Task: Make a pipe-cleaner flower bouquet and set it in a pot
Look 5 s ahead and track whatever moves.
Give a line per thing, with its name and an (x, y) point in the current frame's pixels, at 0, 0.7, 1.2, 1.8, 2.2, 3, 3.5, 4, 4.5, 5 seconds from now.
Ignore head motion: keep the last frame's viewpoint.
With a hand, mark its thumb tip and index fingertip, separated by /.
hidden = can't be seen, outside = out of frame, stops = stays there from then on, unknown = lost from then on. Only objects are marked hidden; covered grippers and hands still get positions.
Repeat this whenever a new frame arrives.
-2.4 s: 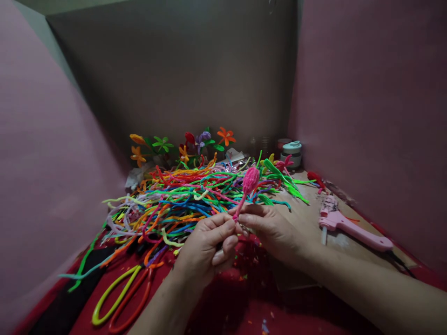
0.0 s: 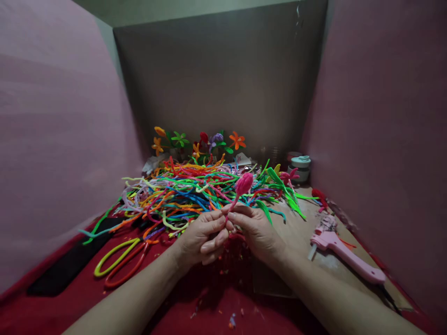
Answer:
pink pipe-cleaner tulip: (241, 190) (241, 187) (246, 190) (243, 189) (244, 191) (248, 196) (246, 190) (247, 193) (252, 195) (248, 190)

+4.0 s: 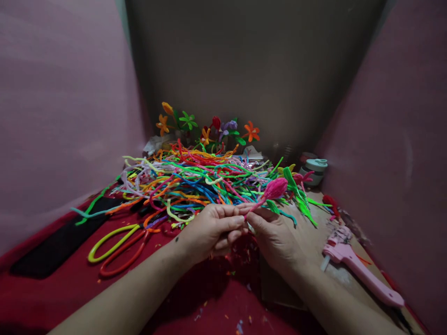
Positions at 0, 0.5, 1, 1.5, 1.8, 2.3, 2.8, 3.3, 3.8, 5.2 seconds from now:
left hand: (248, 219)/(252, 226) (240, 220)/(245, 225) (248, 217)/(246, 228) (241, 221)/(244, 228) (244, 215)/(242, 230) (247, 217)/(245, 230) (249, 218)/(246, 232) (249, 217)/(245, 232) (249, 217)/(250, 228) (248, 216)/(250, 227)

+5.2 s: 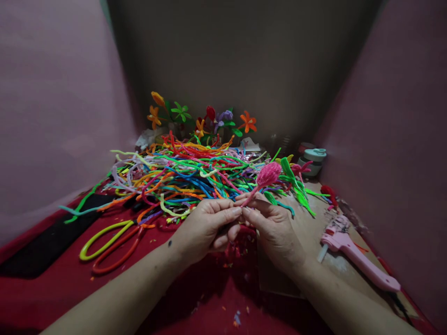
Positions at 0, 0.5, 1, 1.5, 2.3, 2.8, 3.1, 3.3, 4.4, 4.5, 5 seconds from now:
pink pipe-cleaner tulip: (264, 181) (264, 179) (263, 181) (267, 180) (272, 185) (264, 177) (269, 182) (270, 183) (269, 183) (275, 188) (269, 178)
left hand: (243, 209)/(246, 219) (243, 208)/(248, 218) (243, 209)/(245, 220) (241, 212)/(241, 224) (238, 215)/(242, 222) (240, 212)/(241, 220) (244, 213)/(244, 223) (239, 217)/(241, 222) (243, 212)/(245, 221) (241, 215)/(243, 214) (243, 208)/(242, 220)
right hand: (245, 209)/(238, 205) (245, 209)/(238, 206) (244, 209)/(238, 206) (243, 208)/(237, 204) (242, 208)/(236, 202) (242, 209)/(234, 197) (244, 207)/(238, 203) (244, 206)/(238, 203) (244, 211)/(245, 205) (244, 211)/(246, 205) (243, 210)/(239, 202)

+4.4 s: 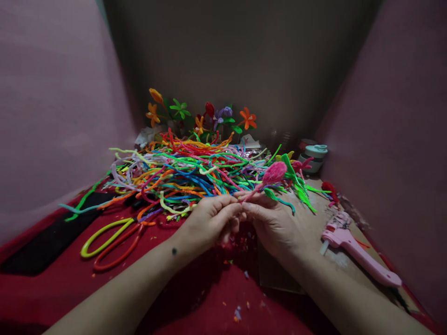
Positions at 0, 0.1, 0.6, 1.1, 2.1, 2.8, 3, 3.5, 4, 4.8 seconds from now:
pink pipe-cleaner tulip: (269, 179) (275, 184) (269, 174) (269, 176) (275, 174) (279, 175) (276, 176) (279, 177) (278, 176) (274, 179)
left hand: (243, 209)/(245, 217) (240, 212)/(243, 211) (242, 205)/(242, 216) (243, 208)/(243, 217) (241, 204)/(240, 216) (240, 210)/(242, 220) (243, 208)/(243, 218) (239, 207)/(240, 215) (242, 209)/(241, 220) (234, 206)/(237, 213)
right hand: (244, 208)/(245, 202) (244, 208)/(246, 201) (242, 206)/(238, 199) (243, 205)/(240, 201) (245, 200)/(240, 192) (248, 206)/(247, 199) (247, 202)/(244, 196) (246, 203)/(240, 197) (246, 205)/(244, 196) (244, 201)/(235, 195)

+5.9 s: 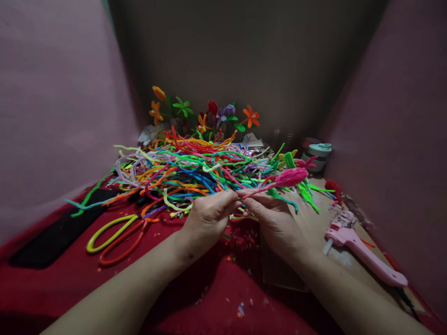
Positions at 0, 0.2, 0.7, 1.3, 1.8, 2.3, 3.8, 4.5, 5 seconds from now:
pink pipe-cleaner tulip: (283, 181) (284, 177) (280, 170) (287, 174) (291, 173) (281, 175) (287, 169) (300, 160) (382, 132)
green pipe-cleaner leaf: (274, 194) (274, 194) (274, 194) (274, 194) (274, 194) (274, 194) (274, 194) (287, 204) (295, 210)
left hand: (239, 205)/(243, 208) (241, 205)/(239, 213) (244, 208)/(251, 218) (244, 206)/(242, 212) (240, 209)/(240, 221) (248, 210)/(249, 213) (244, 214)/(245, 232) (241, 197)/(247, 213) (296, 225)/(292, 233)
right hand: (246, 201)/(238, 192) (246, 203)/(240, 191) (246, 207)/(244, 201) (247, 202)/(241, 189) (247, 205)/(241, 196) (246, 201)/(237, 191) (249, 207)/(236, 195) (265, 193)/(258, 197) (329, 153)/(311, 153)

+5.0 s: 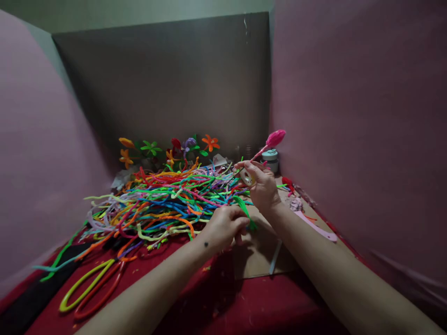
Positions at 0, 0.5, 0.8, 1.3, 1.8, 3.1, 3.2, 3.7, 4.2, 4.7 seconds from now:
pink pipe-cleaner tulip: (270, 144) (271, 148) (263, 153) (228, 176) (221, 178) (217, 179) (219, 179) (219, 179) (226, 180) (223, 180)
green pipe-cleaner leaf: (244, 210) (241, 206) (204, 184) (200, 188) (210, 190) (206, 196) (207, 196) (207, 194) (213, 192) (209, 192)
small roll of floral tape: (246, 177) (246, 179) (240, 185) hidden hidden hidden hidden hidden hidden hidden
left hand: (250, 222)/(248, 230) (244, 209)/(235, 213) (210, 192)/(203, 201) (207, 204)/(203, 211) (212, 214)/(209, 211) (210, 215)/(211, 218) (210, 216)/(210, 219) (210, 214)/(215, 214) (212, 216)/(213, 218) (208, 216)/(211, 222)
right hand: (248, 163)/(240, 166) (246, 166)/(238, 169) (239, 172)/(231, 175) (211, 204)/(209, 210) (209, 210)/(214, 220) (211, 213)/(217, 223) (211, 214)/(215, 221) (207, 213)/(212, 220) (208, 210)/(206, 213) (206, 210)/(202, 218)

